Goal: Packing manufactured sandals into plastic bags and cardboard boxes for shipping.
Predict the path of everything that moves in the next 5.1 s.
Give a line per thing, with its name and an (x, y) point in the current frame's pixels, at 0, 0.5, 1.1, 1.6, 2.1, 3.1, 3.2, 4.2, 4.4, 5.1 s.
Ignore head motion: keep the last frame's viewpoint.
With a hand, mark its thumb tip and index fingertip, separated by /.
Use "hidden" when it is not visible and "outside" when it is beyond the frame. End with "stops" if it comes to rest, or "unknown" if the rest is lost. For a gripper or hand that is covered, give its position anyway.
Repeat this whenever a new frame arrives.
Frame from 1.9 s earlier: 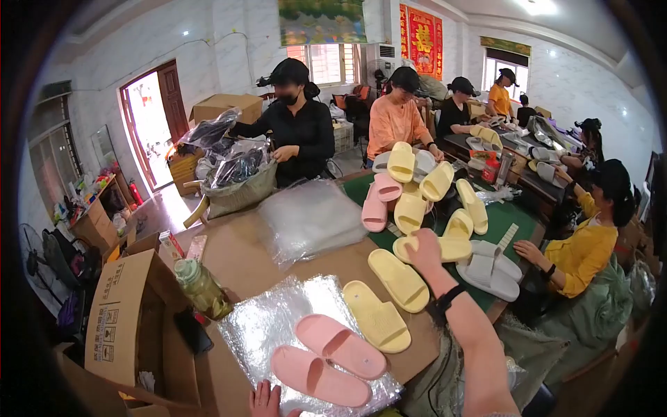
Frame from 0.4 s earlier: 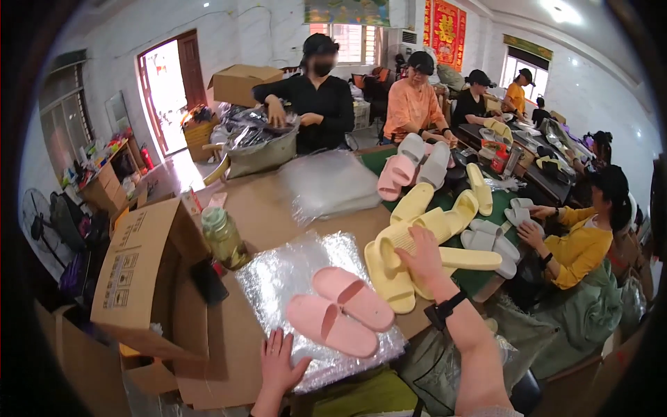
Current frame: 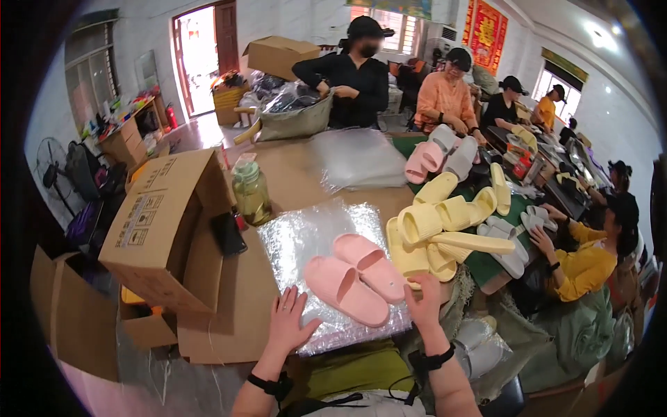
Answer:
pair of pink sandals: (356, 279) (355, 278) (440, 314) (418, 317) (414, 322) (415, 322) (415, 322) (380, 329) (370, 323) (329, 298)
clear plastic bag: (331, 273) (331, 273) (331, 273) (332, 275) (332, 276) (332, 275) (332, 275) (330, 271) (334, 276) (319, 284)
left hand: (320, 321)/(303, 296) (322, 321)/(306, 294) (315, 321)/(308, 298) (340, 326)/(339, 309) (351, 334)/(342, 307) (342, 323)/(344, 311) (341, 321)/(343, 310) (355, 322)/(359, 308) (362, 329)/(369, 313) (349, 331)/(360, 319)
right hand: (406, 287)/(412, 279) (354, 277)/(362, 274) (447, 314)/(446, 302) (428, 319)/(427, 305) (423, 323)/(422, 308) (424, 324)/(425, 308) (423, 325)/(425, 309) (377, 337)/(383, 330) (370, 327)/(376, 323) (338, 307)/(332, 297)

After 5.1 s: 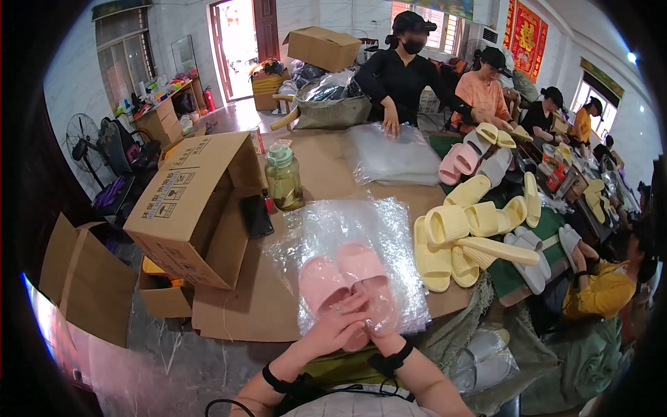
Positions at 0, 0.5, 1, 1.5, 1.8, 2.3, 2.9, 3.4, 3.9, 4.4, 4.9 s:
pair of pink sandals: (347, 289) (370, 264) (367, 264) (367, 264) (357, 258) (392, 302) (498, 340) (488, 339) stops
pair of yellow sandals: (472, 238) (472, 238) (472, 238) (472, 238) (472, 238) (472, 238) (472, 238) (472, 238) (464, 229) (364, 283) (367, 294)
clear plastic bag: (339, 273) (359, 272) (360, 272) (360, 272) (353, 268) (394, 305) (494, 347) stops
left hand: (361, 324)/(374, 314) (371, 345)/(387, 339) (338, 309)/(338, 285) (336, 303)/(334, 280) (330, 304)/(330, 282) (322, 303)/(314, 274) (326, 302)/(318, 273) (325, 304)/(315, 276) (333, 302)/(320, 277) stops
right hand: (354, 298)/(350, 288) (360, 293)/(366, 273) (376, 351)/(370, 329) (376, 258)/(386, 261) (351, 260)/(362, 257) (393, 312)/(396, 308) (507, 342)/(508, 347) (494, 292)/(504, 285) (472, 235)/(474, 235) (402, 262)/(397, 272) (382, 288)/(383, 297)

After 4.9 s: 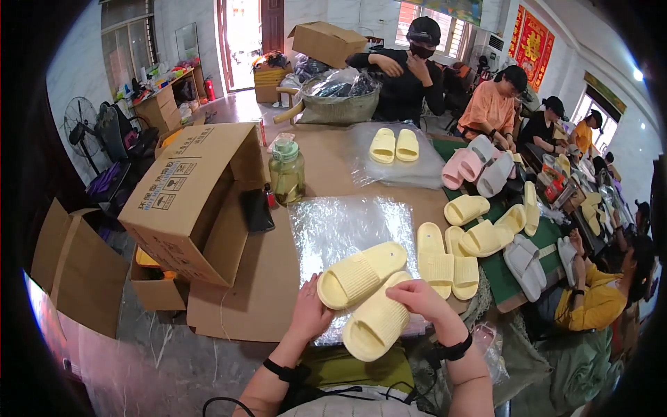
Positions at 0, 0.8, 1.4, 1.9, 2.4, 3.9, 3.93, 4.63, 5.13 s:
pair of yellow sandals: (370, 296) (369, 296) (447, 281) (451, 302) (392, 342) (371, 257) (373, 262) (368, 271) (362, 267)
clear plastic bag: (352, 255) (352, 255) (352, 255) (356, 270) (353, 266) (375, 270) (380, 269) (365, 273) (361, 272)
left hand: (334, 304)/(324, 277) (339, 305)/(330, 279) (340, 314)/(341, 302) (343, 317)/(344, 305) (344, 301)/(347, 294) (361, 333)/(374, 324) (354, 334)/(366, 322) (330, 306)/(323, 279) (335, 304)/(330, 280)
right hand: (387, 291)/(386, 299) (376, 296)/(378, 288) (449, 283)/(455, 283) (458, 302)/(462, 291) (402, 348)/(401, 338) (384, 271)/(388, 275) (374, 277)/(380, 272) (360, 276)/(372, 272) (351, 267)/(368, 266)

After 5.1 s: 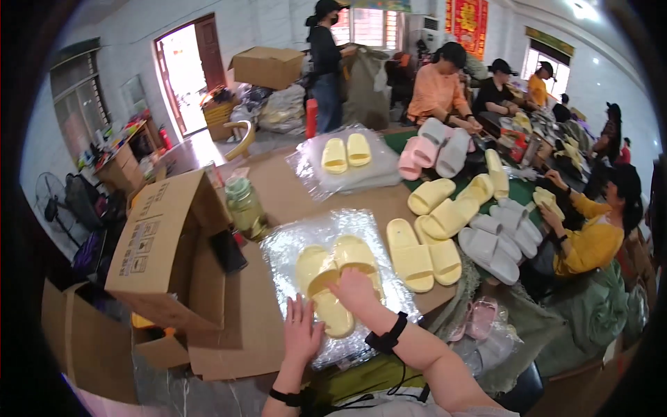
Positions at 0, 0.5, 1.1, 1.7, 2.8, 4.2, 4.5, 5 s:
pair of yellow sandals: (338, 281) (344, 290) (478, 296) (491, 331) (484, 323) stops
pair of yellow sandals: (424, 253) (424, 253) (424, 253) (424, 253) (424, 253) (404, 244) (354, 287) (351, 285)
clear plastic bag: (338, 287) (342, 290) (481, 298) (490, 333) (485, 327) stops
right hand: (326, 285)/(343, 279) (343, 287)/(352, 286) (483, 307)/(491, 296) (492, 332)/(496, 335) (497, 296)/(498, 293) (430, 248)/(415, 235) (366, 281)/(360, 275) (351, 283)/(362, 281)

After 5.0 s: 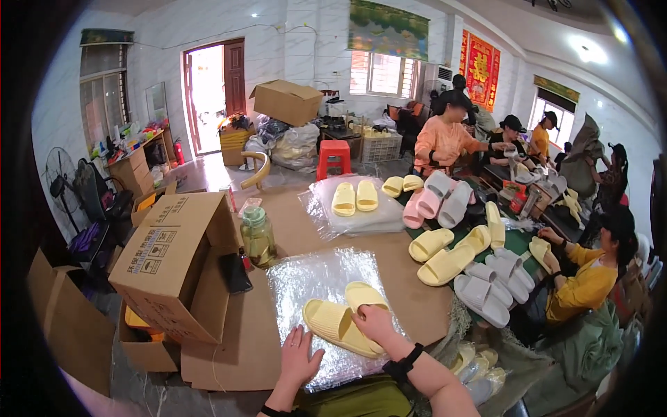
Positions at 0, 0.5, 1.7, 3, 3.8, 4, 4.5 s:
pair of yellow sandals: (350, 319) (352, 318) (371, 327) (392, 319) (424, 342) (420, 344) (407, 363)
left hand: (323, 352)/(309, 332) (323, 352)/(309, 333) (321, 360)/(307, 336) (339, 368)/(333, 354) (341, 362)/(339, 351) (340, 361)/(340, 351) (339, 341)/(338, 339)
right hand: (351, 316)/(361, 316) (354, 319)/(362, 313) (362, 326)/(373, 329) (394, 323)/(400, 324) (428, 347)/(434, 335) (425, 351)/(432, 338) (415, 371)/(415, 356)

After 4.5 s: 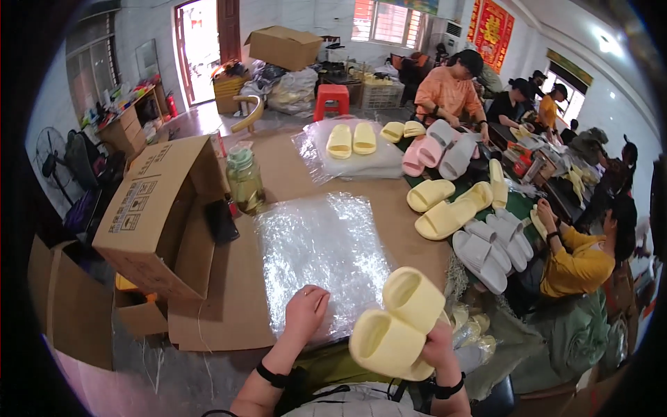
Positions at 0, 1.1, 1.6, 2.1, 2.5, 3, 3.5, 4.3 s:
pair of yellow sandals: (399, 326) (339, 265) stops
clear plastic bag: (323, 266) (330, 269) (330, 277) stops
left hand: (327, 297)/(326, 295) (359, 335)/(364, 325) (319, 309)/(310, 281) stops
right hand: (407, 335)/(408, 319) (336, 269)/(345, 267) outside (466, 400)/(456, 413) (477, 405)/(467, 416) (485, 408)/(478, 416) (487, 411)/(482, 416) outside

